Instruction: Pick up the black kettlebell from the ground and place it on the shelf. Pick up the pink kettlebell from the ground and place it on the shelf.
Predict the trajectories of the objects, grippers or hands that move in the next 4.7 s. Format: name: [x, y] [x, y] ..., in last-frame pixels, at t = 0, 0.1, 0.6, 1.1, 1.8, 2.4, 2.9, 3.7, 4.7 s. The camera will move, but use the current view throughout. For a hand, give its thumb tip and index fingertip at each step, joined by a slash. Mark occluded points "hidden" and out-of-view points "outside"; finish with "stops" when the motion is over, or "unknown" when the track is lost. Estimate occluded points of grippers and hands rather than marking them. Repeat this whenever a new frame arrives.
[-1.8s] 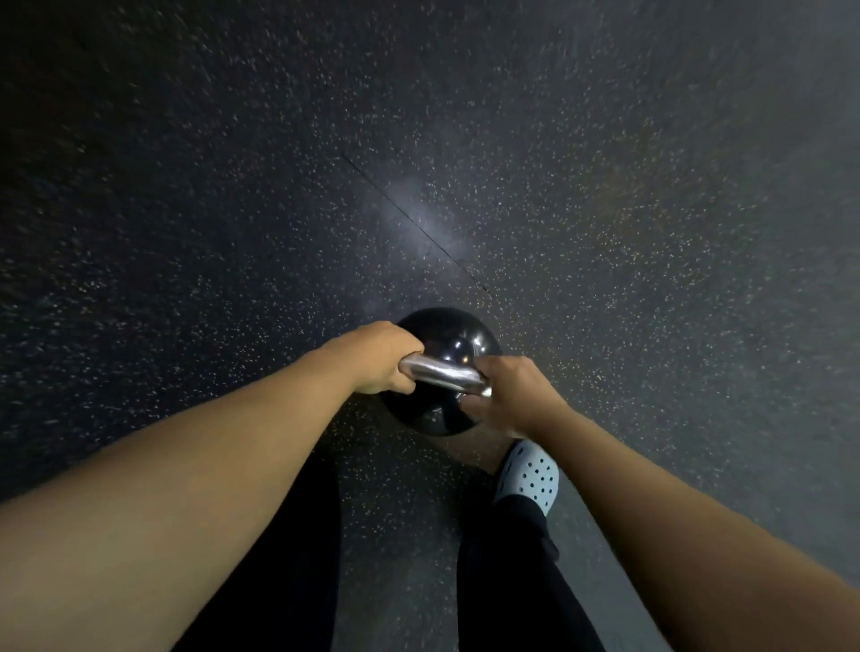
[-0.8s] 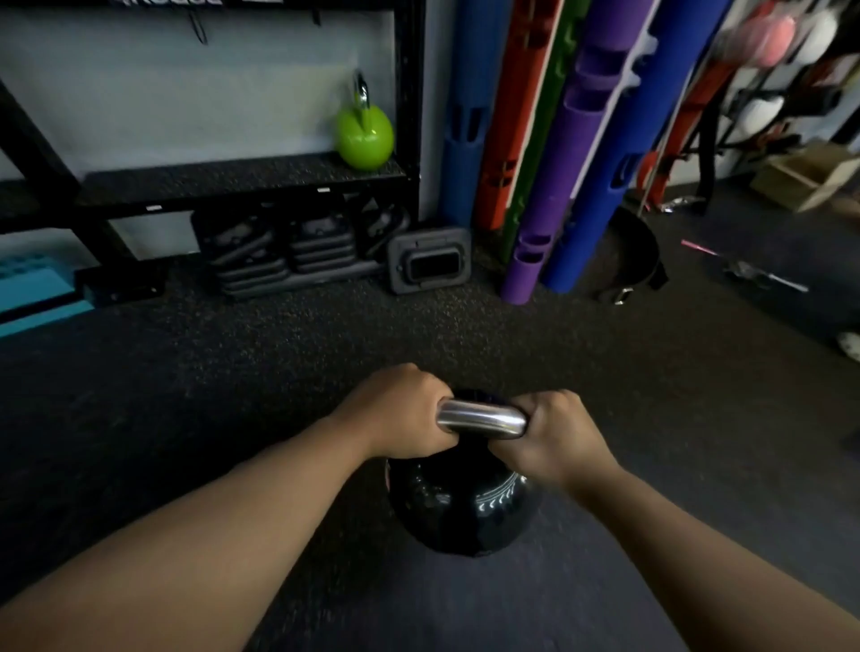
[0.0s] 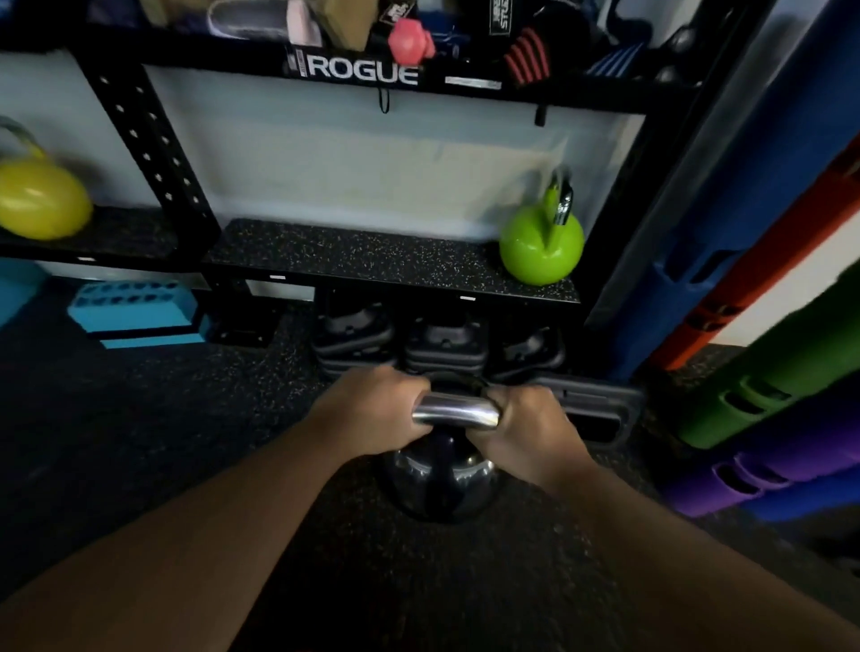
black kettlebell: [443, 454] [440, 409] [454, 265] [444, 238] stops
pink kettlebell: outside outside outside outside outside outside outside outside [255, 249]
left hand: [429, 415]/[415, 411] [427, 364]/[414, 360] [443, 231]/[440, 222] [435, 198]/[436, 191] [421, 201]/[418, 160] [227, 376]/[226, 346] outside outside [235, 224]/[230, 226]
right hand: [476, 425]/[480, 424] [472, 371]/[474, 370] [473, 232]/[464, 193] [464, 204]/[465, 198] [450, 182]/[447, 152] [294, 327]/[280, 314] outside outside [266, 226]/[265, 224]

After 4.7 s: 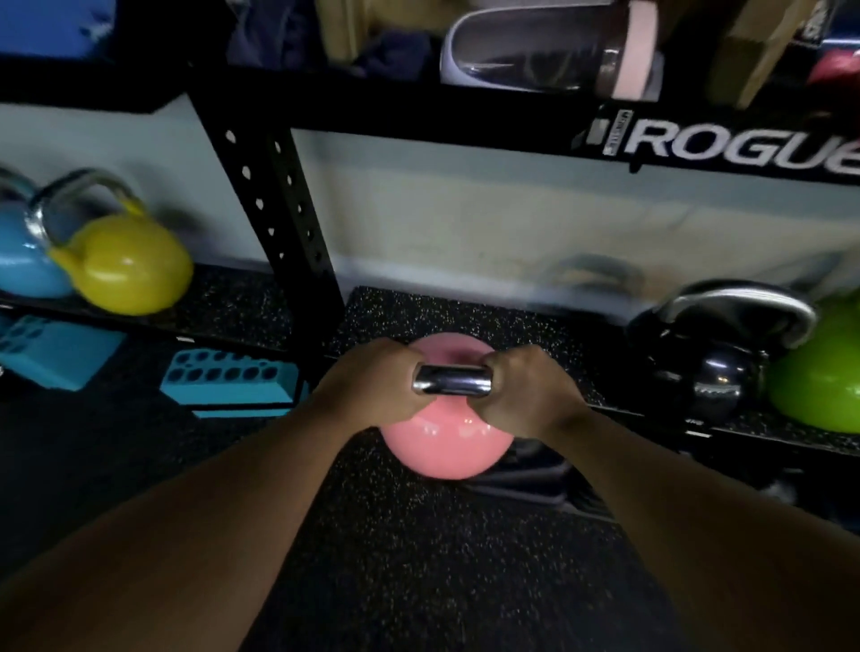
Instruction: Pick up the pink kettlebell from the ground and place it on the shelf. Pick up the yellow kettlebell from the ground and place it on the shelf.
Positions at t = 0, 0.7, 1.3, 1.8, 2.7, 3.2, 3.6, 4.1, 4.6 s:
pink kettlebell: [447, 409] [443, 328] [443, 321] [443, 305] stops
yellow kettlebell: outside outside outside outside outside outside outside outside [86, 535]
left hand: [431, 381]/[422, 384] [424, 273]/[425, 265] [428, 261]/[425, 250] [260, 354]/[243, 305] unknown
right hand: [480, 387]/[470, 375] [471, 278]/[468, 276] [471, 265]/[465, 260] [266, 310]/[247, 265] outside outside outside outside [68, 508]/[81, 490]

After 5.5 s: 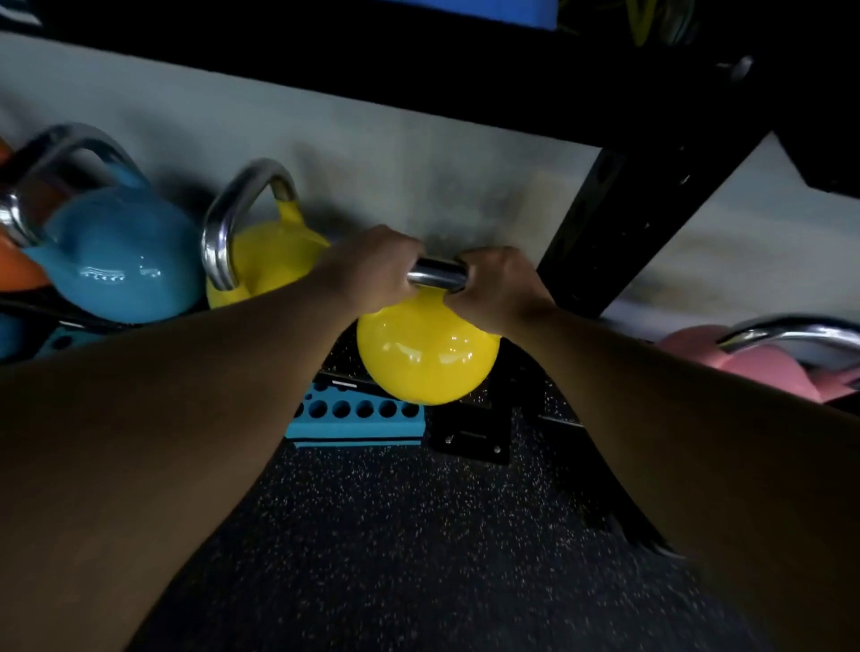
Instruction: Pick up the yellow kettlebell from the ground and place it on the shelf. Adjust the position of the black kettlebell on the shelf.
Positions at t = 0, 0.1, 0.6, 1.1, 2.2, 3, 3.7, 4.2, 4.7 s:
left hand: [408, 282]/[411, 266] [409, 273]/[409, 258] [421, 259]/[415, 243] [392, 359]/[354, 311] outside outside outside outside outside
right hand: [455, 288]/[449, 278] [452, 278]/[446, 269] [462, 264]/[460, 250] [493, 351]/[496, 277] outside outside outside outside outside

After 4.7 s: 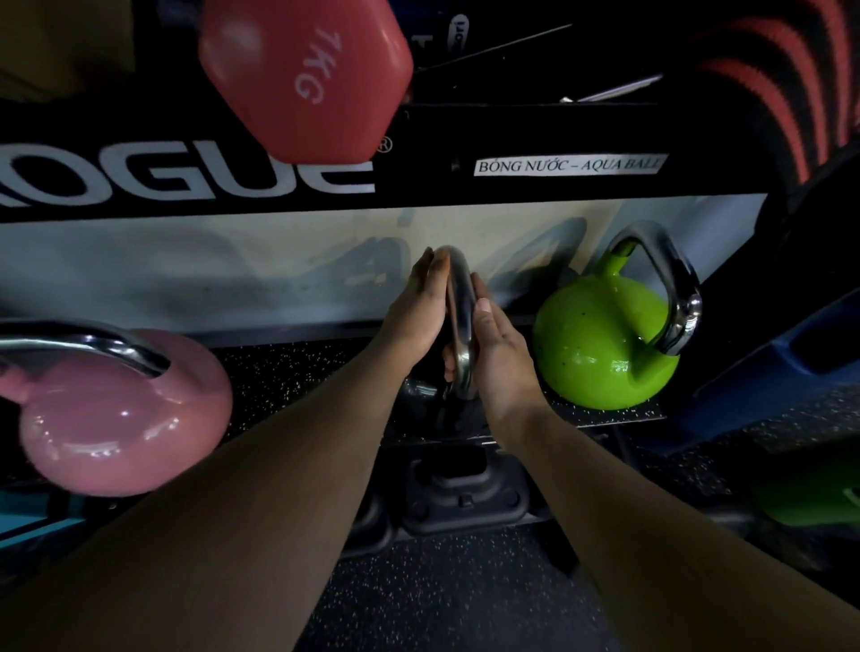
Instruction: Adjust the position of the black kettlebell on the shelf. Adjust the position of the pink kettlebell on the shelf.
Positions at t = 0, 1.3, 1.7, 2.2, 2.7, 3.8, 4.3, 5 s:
black kettlebell: [446, 368] [469, 347] stops
pink kettlebell: [124, 407] [124, 407] [132, 415] [130, 412] [125, 402] [119, 393] [124, 394] [115, 382]
left hand: [443, 251]/[437, 249] [107, 290]/[94, 262] outside outside [1, 294]/[51, 289] outside/[49, 263] outside/[41, 258] outside
right hand: [479, 302]/[469, 276] [210, 295]/[233, 243] outside/[59, 328] outside/[46, 346] [7, 327]/[12, 327] outside/[22, 302] outside/[25, 311] outside

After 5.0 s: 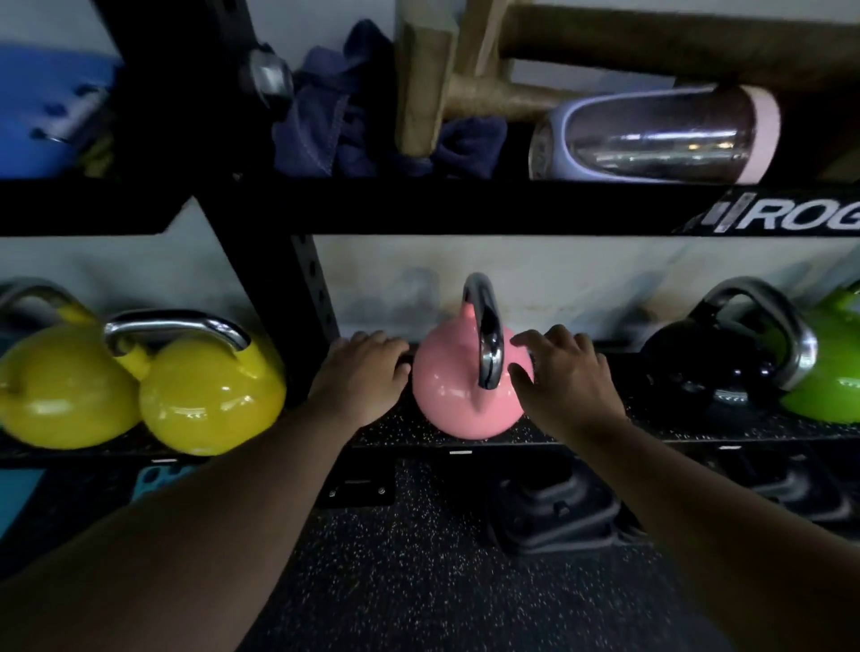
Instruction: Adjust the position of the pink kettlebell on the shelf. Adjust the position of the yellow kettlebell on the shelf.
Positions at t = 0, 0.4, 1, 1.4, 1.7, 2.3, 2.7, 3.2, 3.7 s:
yellow kettlebell: [208, 387] [208, 387] [220, 389] [230, 392] [223, 386] [215, 382] [214, 381] stops
left hand: [406, 362]/[404, 346] [264, 377]/[267, 352] [108, 321]/[120, 317] [131, 310]/[119, 316] [129, 292]/[161, 293] [165, 273]/[199, 286] [167, 272]/[199, 285] [163, 271]/[195, 281] [154, 280]/[170, 276]
right hand: [511, 368]/[515, 340] [367, 375]/[376, 341] [151, 324]/[199, 310] [159, 324]/[201, 322] [154, 329]/[181, 338] [142, 322]/[166, 304] [139, 318]/[169, 300] [136, 323]/[165, 302] [140, 321]/[158, 311]

